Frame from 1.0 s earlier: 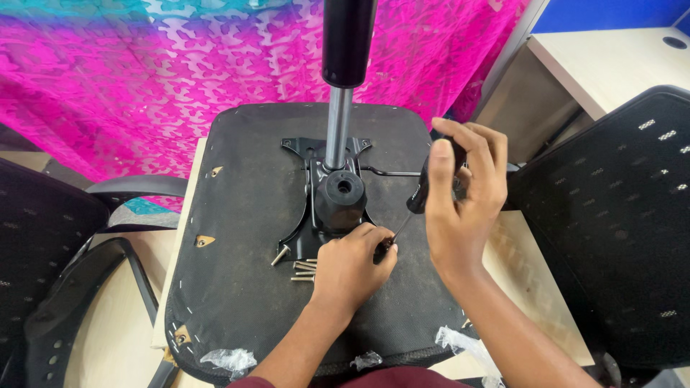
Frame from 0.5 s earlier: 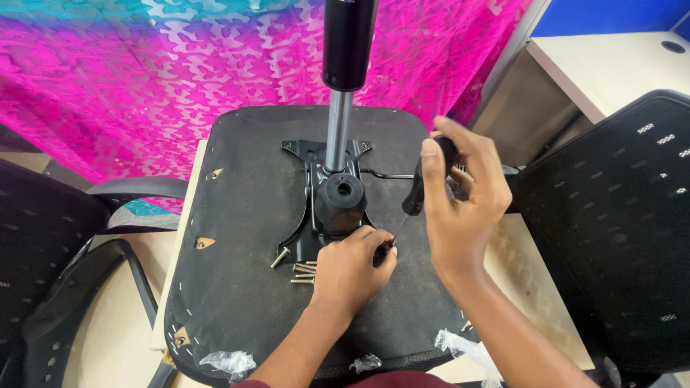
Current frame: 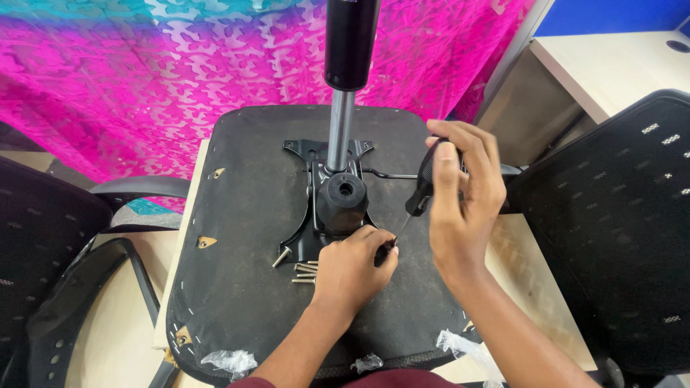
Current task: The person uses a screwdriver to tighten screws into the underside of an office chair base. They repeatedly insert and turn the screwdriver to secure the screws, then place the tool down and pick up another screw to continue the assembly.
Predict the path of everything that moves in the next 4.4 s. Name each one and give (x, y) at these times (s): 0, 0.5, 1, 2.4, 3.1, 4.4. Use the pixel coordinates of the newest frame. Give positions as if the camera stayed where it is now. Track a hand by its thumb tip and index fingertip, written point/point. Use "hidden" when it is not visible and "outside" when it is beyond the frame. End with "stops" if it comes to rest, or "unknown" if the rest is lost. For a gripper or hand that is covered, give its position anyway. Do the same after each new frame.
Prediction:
left hand: (394, 250)/(390, 240) (394, 249)/(390, 240) (434, 220)/(404, 182) (435, 215)/(412, 183) (435, 219)/(415, 190) (429, 219)/(405, 178)
right hand: (437, 147)/(431, 131) (434, 141)/(437, 126) (441, 147)/(434, 130) (432, 158)/(432, 140) (437, 160)/(438, 137) (431, 174)/(431, 150)

